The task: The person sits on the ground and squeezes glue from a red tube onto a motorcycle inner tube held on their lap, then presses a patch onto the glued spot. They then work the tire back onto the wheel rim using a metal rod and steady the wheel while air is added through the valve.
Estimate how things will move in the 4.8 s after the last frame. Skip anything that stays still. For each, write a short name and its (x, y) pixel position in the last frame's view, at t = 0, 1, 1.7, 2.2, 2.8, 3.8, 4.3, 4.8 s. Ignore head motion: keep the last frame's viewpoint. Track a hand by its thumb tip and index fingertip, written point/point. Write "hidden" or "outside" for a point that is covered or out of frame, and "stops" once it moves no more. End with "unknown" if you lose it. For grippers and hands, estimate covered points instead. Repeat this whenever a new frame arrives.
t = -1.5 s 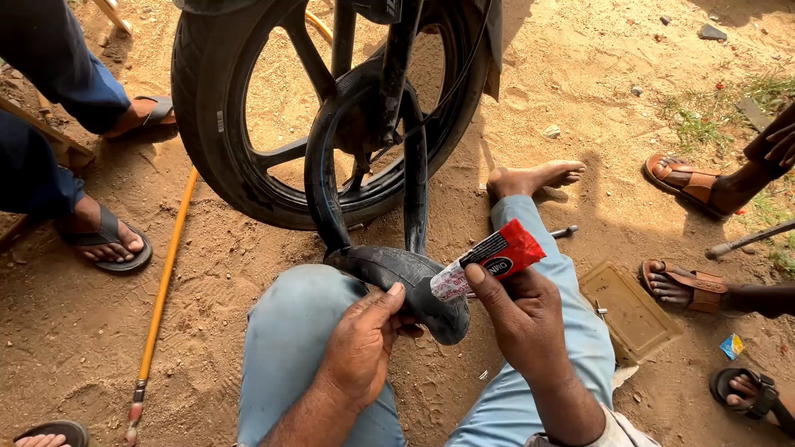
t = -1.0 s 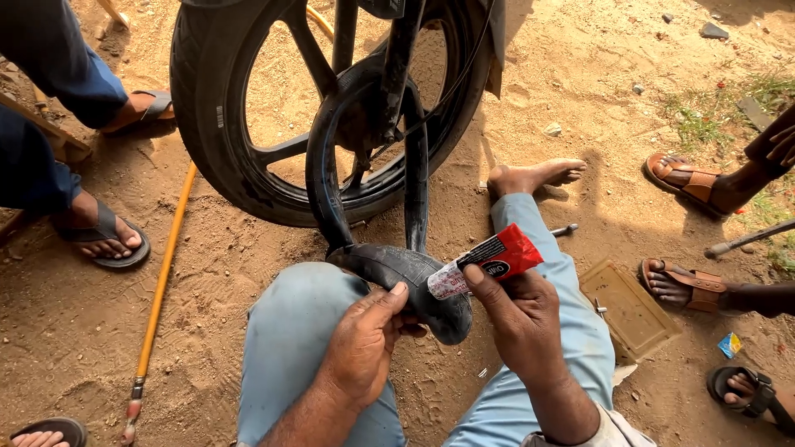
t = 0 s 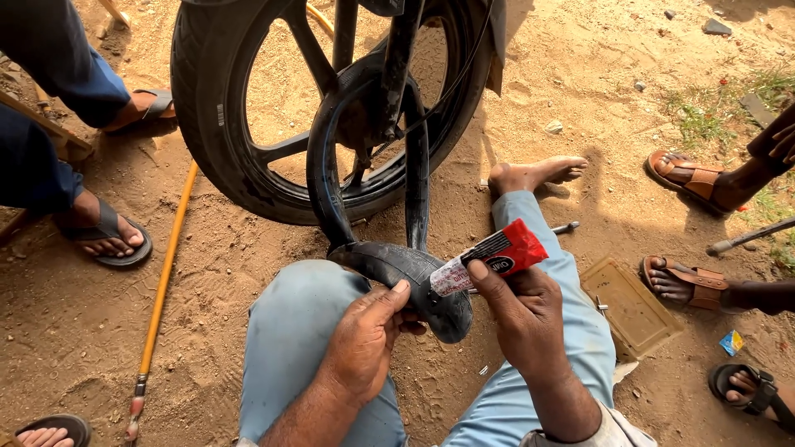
red and white glue tube: (489, 258) (479, 257) (544, 271) (419, 343) (422, 340) (425, 347) hidden hidden
left hand: (398, 282)/(422, 293) (398, 284)/(421, 297) (396, 287)/(412, 298) (452, 341)/(434, 302) (432, 346)/(415, 283) (436, 356)/(416, 292) (515, 159)/(558, 165) (476, 181)/(515, 190)
right hand: (478, 270)/(472, 267) (468, 268)/(465, 269) (570, 273)/(536, 271) (471, 351)/(428, 364) (512, 347)/(489, 344) (448, 362)/(443, 342) unknown

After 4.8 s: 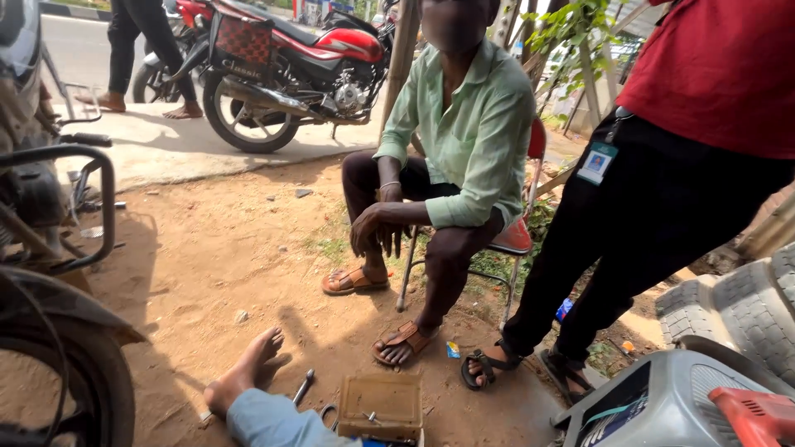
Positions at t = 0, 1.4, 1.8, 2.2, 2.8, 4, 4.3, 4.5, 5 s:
left hand: (204, 393)/(256, 364) outside outside outside outside outside outside outside outside
right hand: outside/(4, 390) outside outside outside outside outside outside outside outside

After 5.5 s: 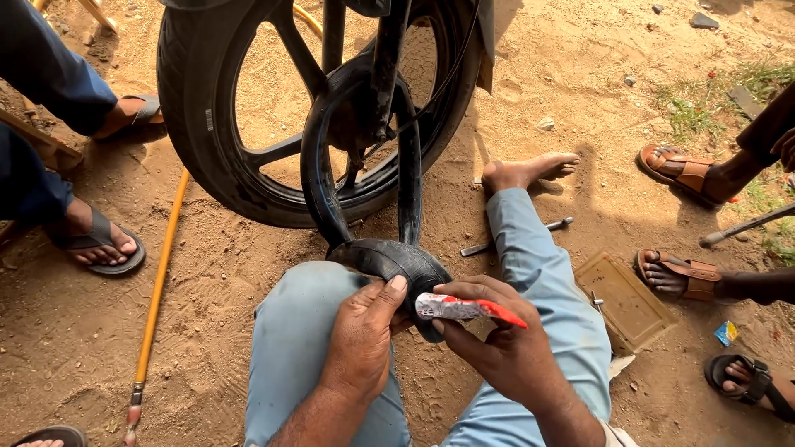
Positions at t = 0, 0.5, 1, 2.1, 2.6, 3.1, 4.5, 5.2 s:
red and white glue tube: (467, 308) (470, 290) (488, 276) (497, 266) (470, 298) (496, 281) (613, 303) (612, 322)
black rubber inner tube: (393, 261) (390, 260) (392, 258) (395, 259) (395, 262) (406, 261) (313, 262) (362, 247)
left hand: (396, 280)/(418, 291) (401, 279)/(421, 287) (398, 280)/(420, 288) (397, 280)/(415, 289) (398, 279)/(418, 290) (401, 280)/(422, 284) (527, 149)/(571, 150) (458, 208)/(463, 231)
right hand: (439, 327)/(438, 293) (437, 315)/(439, 285) (455, 299)/(459, 279) (460, 291)/(464, 277) (441, 325)/(442, 299) (459, 304)/(457, 295) (611, 327)/(626, 323) (591, 317)/(597, 321)

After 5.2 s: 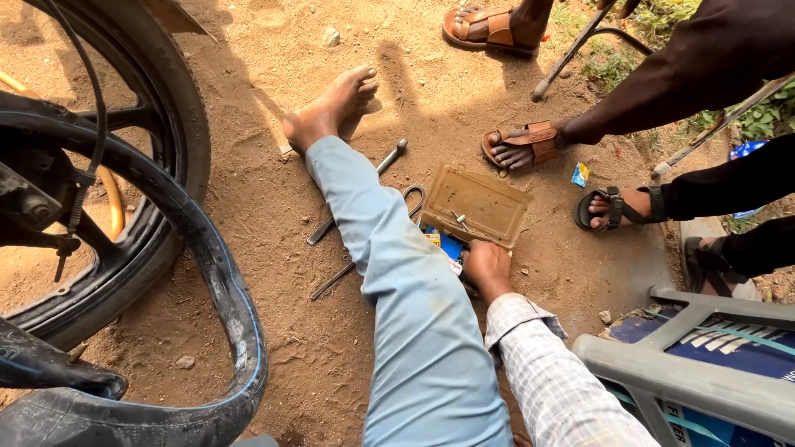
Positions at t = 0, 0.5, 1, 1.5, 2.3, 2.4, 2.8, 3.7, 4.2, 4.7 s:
red and white glue tube: (469, 273) (469, 302) hidden hidden hidden hidden hidden hidden hidden hidden
black rubber inner tube: (93, 420) (152, 417) outside outside outside outside outside outside outside outside
small round tire patch: hidden (473, 269) outside outside outside outside outside outside outside outside
left hand: (221, 268)/(264, 271) outside/(182, 442) outside outside outside outside outside outside outside outside
right hand: (462, 254)/(470, 253) (479, 268)/(471, 265) outside outside outside outside outside outside outside outside

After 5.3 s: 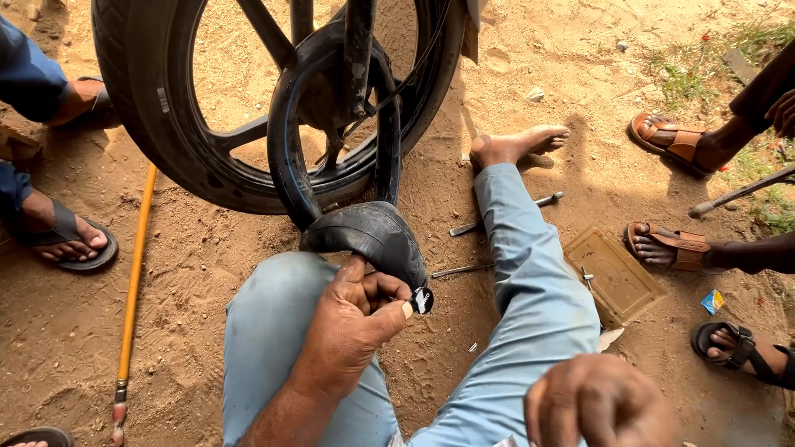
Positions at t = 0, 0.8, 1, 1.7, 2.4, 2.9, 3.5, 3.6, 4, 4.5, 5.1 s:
black rubber inner tube: (369, 231) (378, 241) (377, 238) (376, 238) (375, 239) (373, 236) (371, 235) (368, 233) (368, 234) (378, 244) (384, 262)
small round tire patch: (422, 299) (439, 319) (445, 319) (438, 316) (438, 310) (433, 307) (431, 301) (430, 299) (433, 295) (447, 275) (429, 294)
blue patch backing piece: hidden hidden hidden hidden hidden (439, 310) (459, 304) hidden hidden hidden hidden
blue patch backing piece: hidden hidden hidden hidden hidden hidden (422, 303) (421, 301) (423, 293) (456, 276) (438, 284)
left hand: (409, 308)/(400, 271) (420, 323)/(407, 288) (422, 316)/(406, 290) (426, 309)/(407, 282) (423, 305)/(398, 279) (419, 301)/(396, 276) (419, 298)/(400, 277) (416, 299)/(399, 275) (416, 295)/(400, 271) (388, 275)/(395, 297) (357, 276)/(386, 282)
right hand: (528, 357)/(519, 339) (465, 323)/(450, 313) (466, 327)/(458, 309) (451, 321)/(445, 309) (456, 313)/(454, 297) (445, 317)/(437, 309) (468, 310)/(461, 306) (462, 322)/(459, 299) (429, 320)/(430, 304) (462, 291)/(468, 279) (445, 300)/(441, 299)

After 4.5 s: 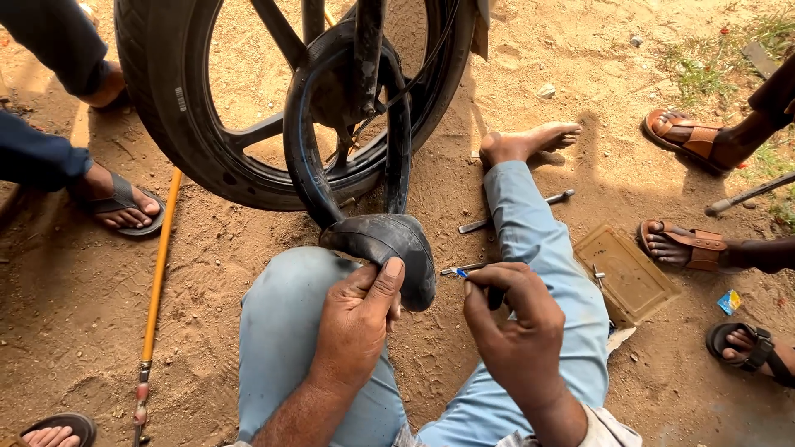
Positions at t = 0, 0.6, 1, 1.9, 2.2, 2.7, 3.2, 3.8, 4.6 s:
black rubber inner tube: (386, 242) (391, 259) (389, 259) (391, 259) (391, 258) (383, 260) (366, 270) (322, 93) (362, 25)
small round tire patch: (453, 272) (436, 292) (424, 301) (411, 302) (417, 297) (404, 288) hidden hidden hidden
blue patch backing piece: (462, 273) (445, 281) (432, 292) (415, 303) (426, 294) (472, 290) (425, 294) (360, 299) hidden
left hand: (396, 272)/(403, 294) (365, 273)/(394, 279) (377, 278)/(401, 293) (378, 280)/(405, 291) (378, 279)/(405, 292) (396, 285)/(402, 272) (383, 289)/(384, 278) (356, 104)/(341, 82) (374, 44)/(366, 46)
right hand: (469, 288)/(475, 276) (452, 297)/(448, 296) (439, 309)/(439, 305) (419, 321)/(428, 311) (424, 315)/(435, 313) (480, 301)/(484, 298) (406, 307)/(394, 286) (382, 113)/(421, 113) (378, 31)/(423, 30)

